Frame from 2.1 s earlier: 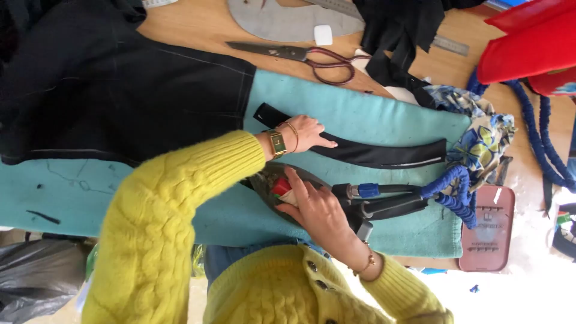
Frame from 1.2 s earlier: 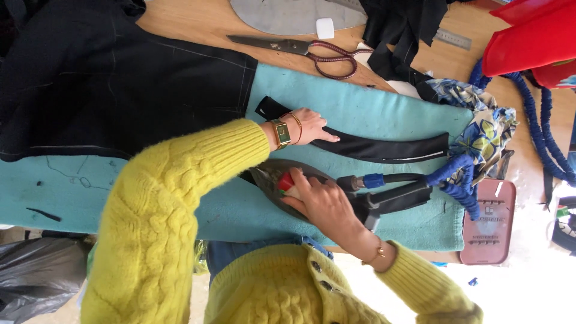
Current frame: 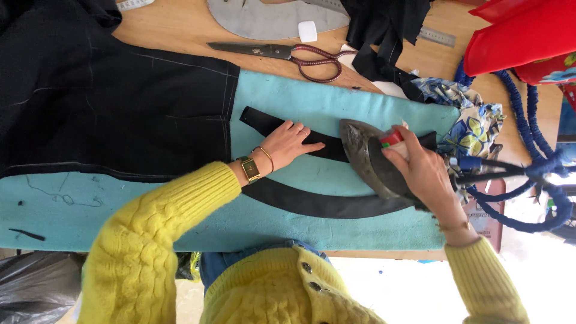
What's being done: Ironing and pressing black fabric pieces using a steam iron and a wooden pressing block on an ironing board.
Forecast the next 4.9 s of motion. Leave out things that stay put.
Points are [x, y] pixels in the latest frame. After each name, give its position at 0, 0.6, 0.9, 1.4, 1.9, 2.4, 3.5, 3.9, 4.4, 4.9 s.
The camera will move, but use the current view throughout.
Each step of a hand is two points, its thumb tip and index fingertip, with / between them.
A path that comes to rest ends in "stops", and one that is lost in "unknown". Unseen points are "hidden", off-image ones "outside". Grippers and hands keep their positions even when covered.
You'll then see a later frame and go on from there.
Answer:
steam iron with red handle: [392, 162] [359, 156] [337, 150] [333, 147] [316, 137] [305, 132] [288, 126] [293, 126] [302, 128] [302, 128]
large black garment piece with chalk lines: [108, 103] [108, 103] [108, 103] [108, 103] [108, 103] [108, 103] [100, 105] [98, 99] [67, 89] [73, 98]
left hand: [296, 147]/[322, 146] [281, 139]/[274, 139] [266, 127]/[253, 129] [261, 108]/[247, 107] [248, 110]/[246, 99] [227, 122]/[229, 109] [224, 168]/[218, 154] [194, 137]/[189, 127] [157, 128]/[128, 105] [157, 124]/[130, 103]
right hand: [383, 154]/[392, 130] [352, 158]/[358, 133] [324, 147]/[333, 125] [318, 145]/[328, 123] [297, 132]/[308, 111] [285, 127]/[296, 103] [264, 113]/[279, 89] [266, 114]/[283, 90] [305, 38]/[313, 4] outside

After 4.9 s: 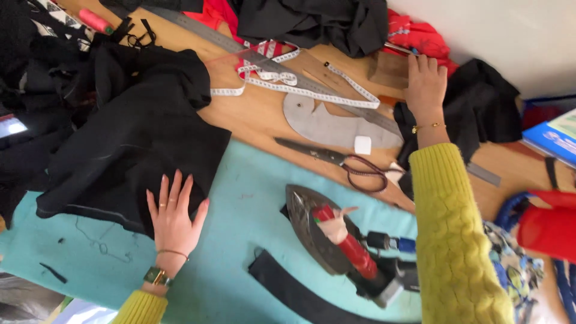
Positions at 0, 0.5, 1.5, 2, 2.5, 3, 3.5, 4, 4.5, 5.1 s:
steam iron with red handle: [337, 241] [337, 241] [337, 241] [336, 241] [334, 236] [334, 238] [356, 291] outside outside outside
wooden pressing block: [400, 72] [403, 78] [260, 310] [183, 260] [186, 267] [206, 272] [207, 281] [216, 285] [216, 280] [216, 280]
left hand: [206, 200]/[190, 177] [206, 200]/[190, 177] outside/[262, 260] [199, 269]/[171, 241] [212, 274]/[178, 255] [218, 276]/[206, 264] [224, 291]/[216, 247] [231, 305]/[211, 244] [287, 290]/[295, 276] [265, 270]/[265, 263]
right hand: [409, 88]/[412, 56] [406, 94]/[414, 62] [250, 308]/[277, 252] [315, 244]/[330, 209] [311, 241]/[330, 212] [311, 238]/[327, 217] [339, 297]/[345, 270] outside outside outside

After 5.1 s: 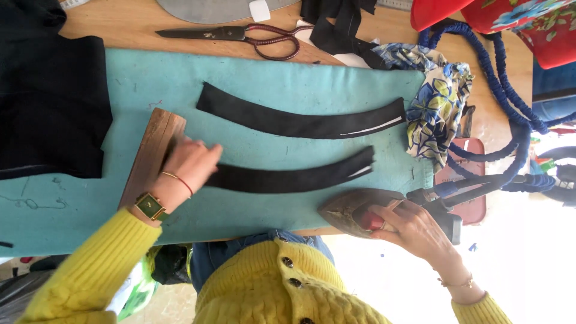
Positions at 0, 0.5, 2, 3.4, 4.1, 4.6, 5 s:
steam iron with red handle: [384, 216] [424, 194] [345, 168] [370, 167] stops
curved black fabric strip: [301, 125] [301, 125] [301, 125] [301, 125] [303, 129] [243, 120] [238, 118]
curved black fabric strip: [284, 181] [266, 178] stops
left hand: [215, 169]/[211, 163] [340, 202]/[336, 161] [277, 201]/[273, 168] [169, 177]/[130, 149] [258, 118]/[253, 102] [199, 96]/[198, 77] [298, 141]/[289, 101]
right hand: [371, 238]/[372, 208] [422, 200]/[421, 181] [330, 184]/[338, 162] [362, 187]/[367, 164] stops

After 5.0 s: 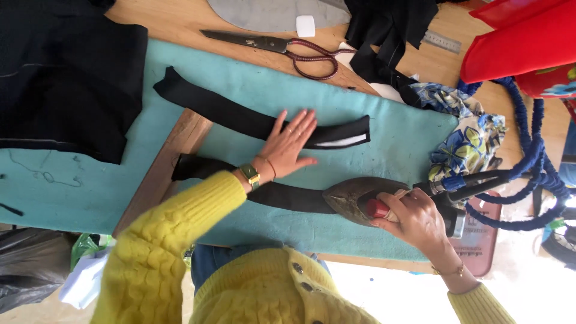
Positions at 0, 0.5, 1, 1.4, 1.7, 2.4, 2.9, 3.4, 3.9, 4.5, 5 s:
steam iron with red handle: [385, 203] [385, 204] [385, 204] [387, 203] [387, 204] [412, 176] [395, 145] [370, 136] [350, 134] [320, 129] [319, 129]
wooden pressing block: [162, 173] [162, 173] [162, 173] [162, 173] [162, 173] [162, 173] [162, 173] [162, 173] [162, 173] [162, 173] [126, 163]
left hand: [317, 162]/[316, 121] [333, 177]/[340, 144] [351, 155]/[355, 132] [357, 150]/[363, 129] [355, 145]/[362, 130] [343, 140]/[357, 131] [320, 173]/[324, 148] [300, 162]/[295, 128] [280, 169]/[279, 138] [262, 150]/[246, 127] [201, 116]/[184, 114]
right hand: [372, 221]/[381, 197] [372, 222]/[381, 200] [372, 222]/[381, 199] [373, 223]/[380, 197] [371, 226]/[378, 197] [402, 170]/[424, 157] [383, 145]/[397, 124] [358, 145]/[368, 119] [334, 143]/[344, 116] [299, 131]/[315, 110] [298, 134]/[315, 109]

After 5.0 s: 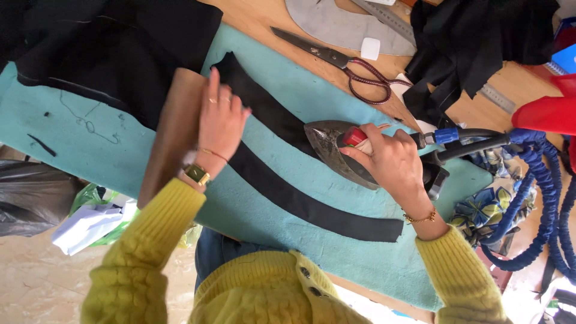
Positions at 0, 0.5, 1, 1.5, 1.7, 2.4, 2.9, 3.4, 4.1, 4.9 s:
steam iron with red handle: [365, 155] [366, 156] [340, 144] [336, 138] stops
wooden pressing block: [172, 137] [154, 118] [154, 118] [162, 132] [166, 136] [348, 218] [341, 215] [204, 169] [135, 117] [134, 116]
curved black fabric strip: [297, 203] [297, 203] [297, 203] [297, 203] [297, 203] [297, 203] [297, 203] [297, 203] [290, 198] [274, 200]
left hand: [250, 109]/[236, 103] [272, 101]/[263, 93] [242, 83]/[257, 55] [183, 139]/[146, 101] [180, 146]/[148, 114] [352, 235]/[382, 221] [343, 233]/[376, 220] [224, 184]/[249, 165] [154, 131]/[163, 97] [313, 233]/[313, 236]
right hand: [343, 153]/[367, 134] [343, 154]/[368, 136] [310, 136]/[339, 122] [308, 131]/[339, 116] [311, 131]/[338, 120] [320, 123]/[330, 117] [319, 125]/[331, 114] [336, 160]/[342, 140] [361, 230]/[366, 222] [335, 218]/[317, 210]

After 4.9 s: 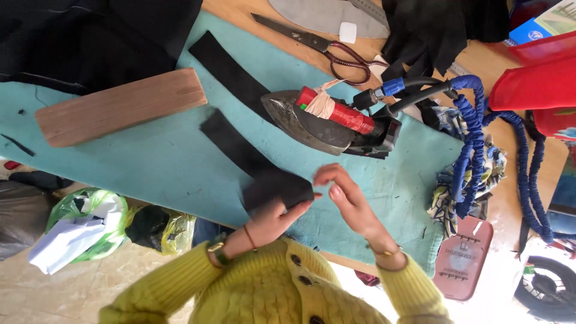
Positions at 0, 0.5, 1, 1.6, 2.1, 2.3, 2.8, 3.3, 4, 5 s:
steam iron with red handle: [326, 119] [326, 119] [326, 119] [326, 119] [326, 118] [323, 115] [294, 100] [290, 106] [400, 148] [401, 149]
wooden pressing block: [121, 107] [121, 107] [121, 107] [121, 107] [121, 107] [121, 107] [121, 107] [121, 107] [121, 107] [194, 143]
curved black fabric strip: [270, 180] [288, 204] [287, 182] [284, 179] stops
left hand: [311, 208]/[311, 212] [230, 169]/[238, 151] [228, 152]/[225, 151] [228, 156]/[221, 134] [216, 152]/[212, 128] [164, 122]/[150, 97] [215, 52]/[195, 31] [211, 54]/[198, 34] [210, 54]/[198, 36] [229, 169]/[237, 128]
right hand: [333, 187]/[314, 184] [341, 231]/[338, 225] [373, 196]/[378, 195] [413, 151]/[415, 156] [307, 113]/[313, 80] [304, 105]/[314, 81] [268, 80]/[293, 68] [264, 86]/[293, 72] [393, 157]/[406, 131] [394, 154]/[407, 131]

